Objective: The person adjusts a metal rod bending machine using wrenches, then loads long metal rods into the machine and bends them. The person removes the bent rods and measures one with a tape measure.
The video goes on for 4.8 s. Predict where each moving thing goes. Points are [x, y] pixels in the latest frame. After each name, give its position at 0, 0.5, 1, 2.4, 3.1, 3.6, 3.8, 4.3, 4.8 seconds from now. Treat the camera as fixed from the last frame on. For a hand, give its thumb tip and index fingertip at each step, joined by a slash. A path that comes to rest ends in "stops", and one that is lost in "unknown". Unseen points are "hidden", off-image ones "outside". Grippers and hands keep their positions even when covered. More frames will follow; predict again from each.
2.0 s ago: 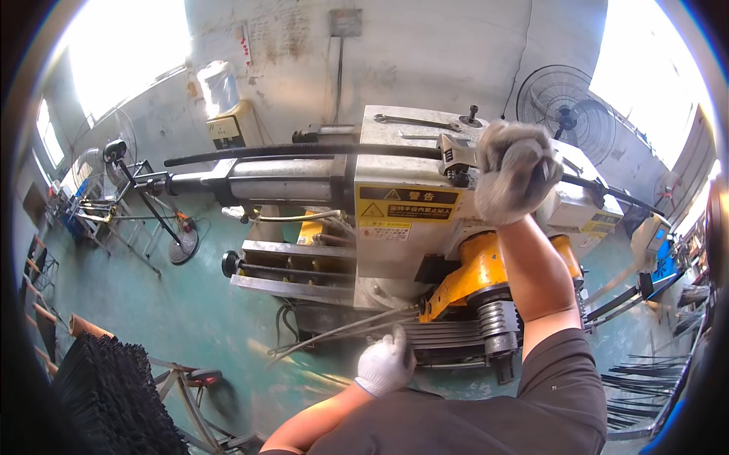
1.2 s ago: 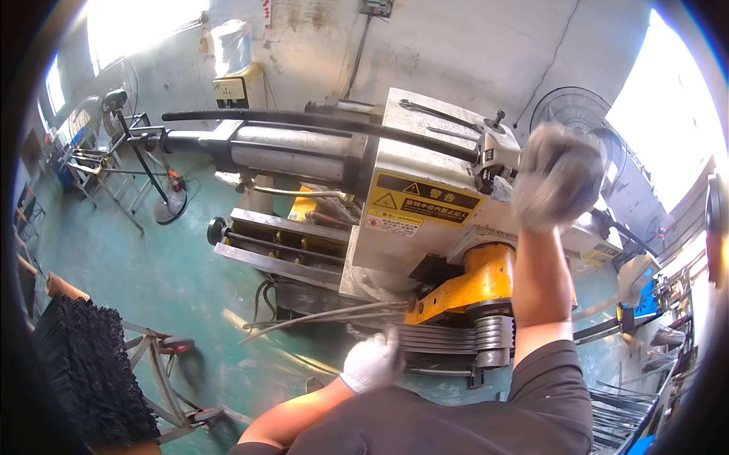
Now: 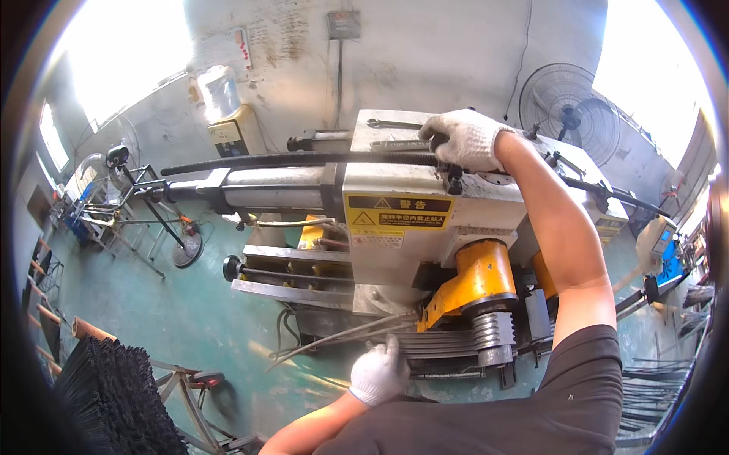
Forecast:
dark open-end wrench: [404, 125] [392, 122] [410, 67] [180, 264] [185, 213] [222, 182] [236, 183] [258, 189] [302, 173]
left hand: [400, 362]/[391, 339] [404, 359]/[393, 337] [365, 351]/[367, 339] [173, 254]/[178, 257] [178, 202]/[180, 209] [206, 187]/[206, 193] [227, 175]/[227, 181] [266, 161]/[266, 164] [305, 147]/[305, 151]
right hand: [439, 151]/[430, 135] [427, 125]/[422, 123] [422, 50]/[416, 40] [184, 270]/[192, 271] [182, 220]/[188, 226] [213, 189]/[212, 195] [226, 189]/[227, 194] [247, 188]/[249, 190] [296, 171]/[299, 174]

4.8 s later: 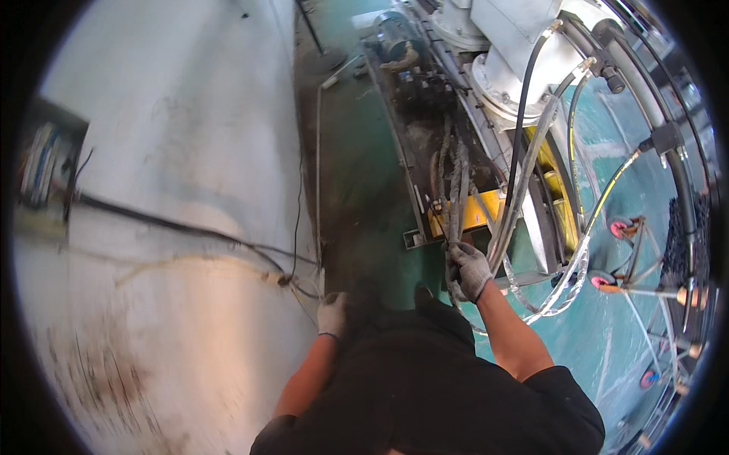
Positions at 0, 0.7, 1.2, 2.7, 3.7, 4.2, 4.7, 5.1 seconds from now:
dark open-end wrench: [447, 237] [482, 172] [492, 163] [491, 164] [469, 92] [464, 98] stops
left hand: [343, 291]/[344, 293] [309, 183]/[310, 190] [325, 148]/[321, 153] [344, 145]/[339, 151] [331, 153]/[329, 157] stops
right hand: [453, 245]/[446, 246] [479, 187]/[480, 189] [494, 170]/[495, 176] [493, 170]/[493, 174] [472, 97]/[478, 104] [463, 109]/[466, 108] stops

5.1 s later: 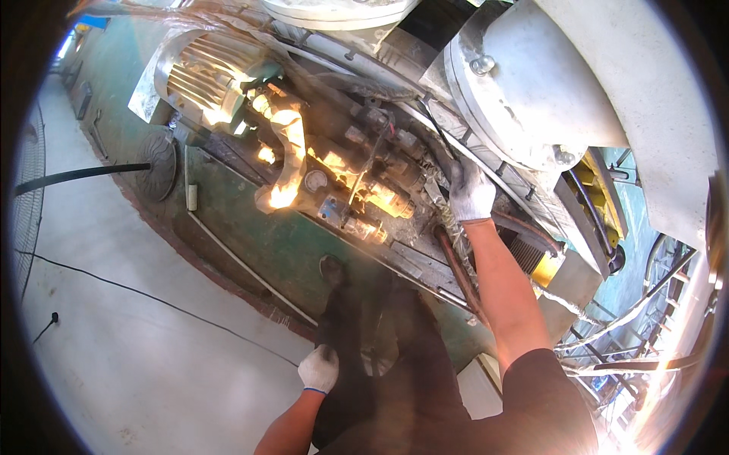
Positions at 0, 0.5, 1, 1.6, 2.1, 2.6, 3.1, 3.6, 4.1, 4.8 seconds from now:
dark open-end wrench: [441, 133] [445, 131] [455, 119] [453, 130] [449, 130] [444, 132] [443, 132] [445, 129] [446, 127] [454, 115]
left hand: [333, 351]/[329, 354] [333, 350]/[330, 352] [333, 349]/[329, 352] [332, 349]/[329, 351] [334, 346]/[330, 348] [336, 345]/[332, 347] [335, 344]/[332, 345] [335, 343]/[332, 346] [337, 342]/[333, 343] [337, 337]/[333, 340]
right hand: [456, 165]/[462, 155] [460, 163]/[464, 151] [479, 144]/[485, 136] [475, 164]/[477, 154] [461, 159]/[465, 152] [457, 163]/[462, 154] [457, 159]/[462, 153] [459, 160]/[463, 153] [461, 156]/[465, 150] [483, 133]/[488, 126]

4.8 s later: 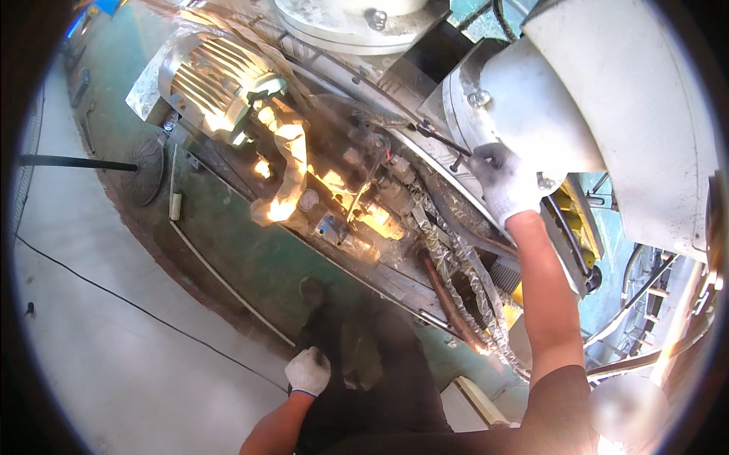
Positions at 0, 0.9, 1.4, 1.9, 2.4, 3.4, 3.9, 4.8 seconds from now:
dark open-end wrench: [449, 143] [451, 164] [452, 174] [439, 163] [432, 160] [489, 216] [512, 242] [512, 242]
left hand: [321, 356]/[317, 359] [319, 359]/[316, 363] [317, 354]/[313, 358] [315, 354]/[310, 358] [318, 356]/[312, 359] [320, 356]/[313, 360] [327, 365]/[320, 364] [337, 367]/[330, 368]
right hand: [474, 160]/[479, 154] [332, 85]/[341, 77] [488, 202]/[480, 198] [464, 188]/[459, 186] [451, 184]/[446, 181] [443, 131]/[454, 131] [531, 260]/[529, 262] [534, 254]/[531, 254]

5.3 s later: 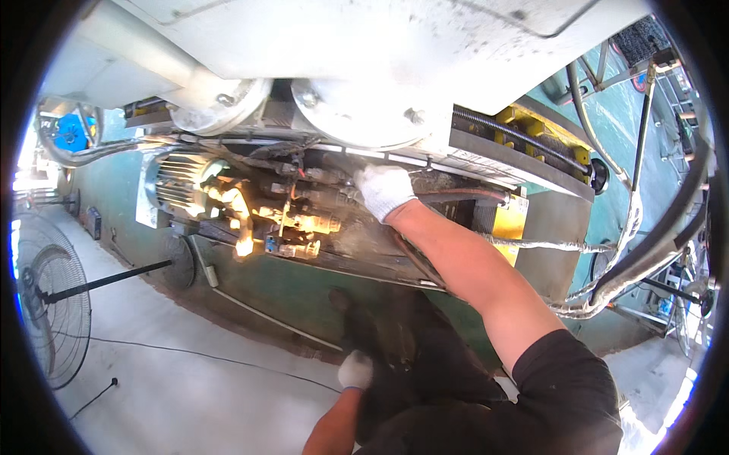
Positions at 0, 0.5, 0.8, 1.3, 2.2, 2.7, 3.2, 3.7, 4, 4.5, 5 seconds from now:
dark open-end wrench: [477, 240] [490, 334] [491, 401] [608, 363] [573, 257] [547, 165] [559, 150] [558, 149] [561, 150] [564, 152] [557, 148]
black handwheel: [598, 175] [598, 175] [598, 175] [598, 175] [598, 175] [578, 173] [584, 175] [583, 175] [589, 174] stops
left hand: [367, 357]/[363, 358] [426, 370]/[431, 362] [474, 395]/[482, 379] [625, 353]/[614, 352] [583, 258]/[579, 263] [557, 180]/[550, 183] [556, 164]/[553, 164] [554, 163]/[550, 166] [556, 160]/[556, 164] [561, 161]/[560, 164] [552, 159]/[547, 162]
right hand: [362, 187]/[367, 183] [429, 381]/[430, 373] [499, 406]/[500, 399] [594, 382]/[602, 374] [616, 211]/[613, 202] [571, 179]/[566, 170] [575, 197]/[574, 201] [573, 163]/[571, 163] [587, 164]/[585, 162] [583, 154]/[578, 161] [585, 160]/[584, 162]

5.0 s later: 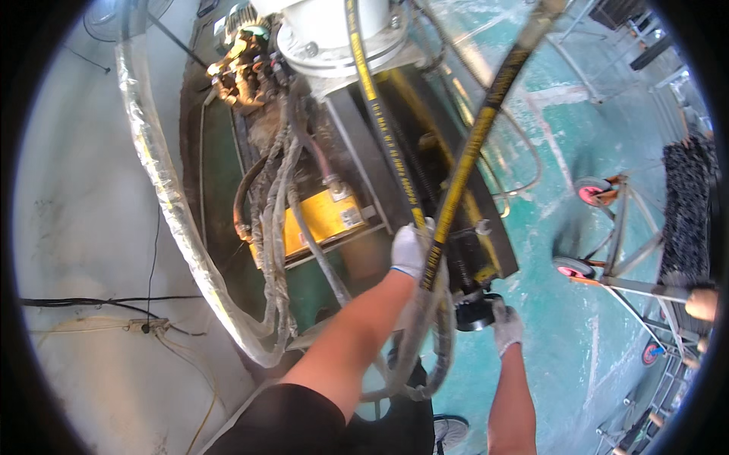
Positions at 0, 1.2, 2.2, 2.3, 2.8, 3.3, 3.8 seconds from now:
dark open-end wrench: [458, 234] [464, 417] [594, 256] [591, 231] [594, 72] hidden hidden
left hand: [438, 233]/[431, 233] [471, 431]/[468, 430] [605, 286]/[597, 282] [602, 256]/[596, 256] [613, 86]/[600, 99] unknown
right hand: [495, 304]/[497, 310] [549, 371]/[546, 362] [616, 203]/[608, 199] [610, 167]/[601, 164] [585, 19]/[577, 17] unknown

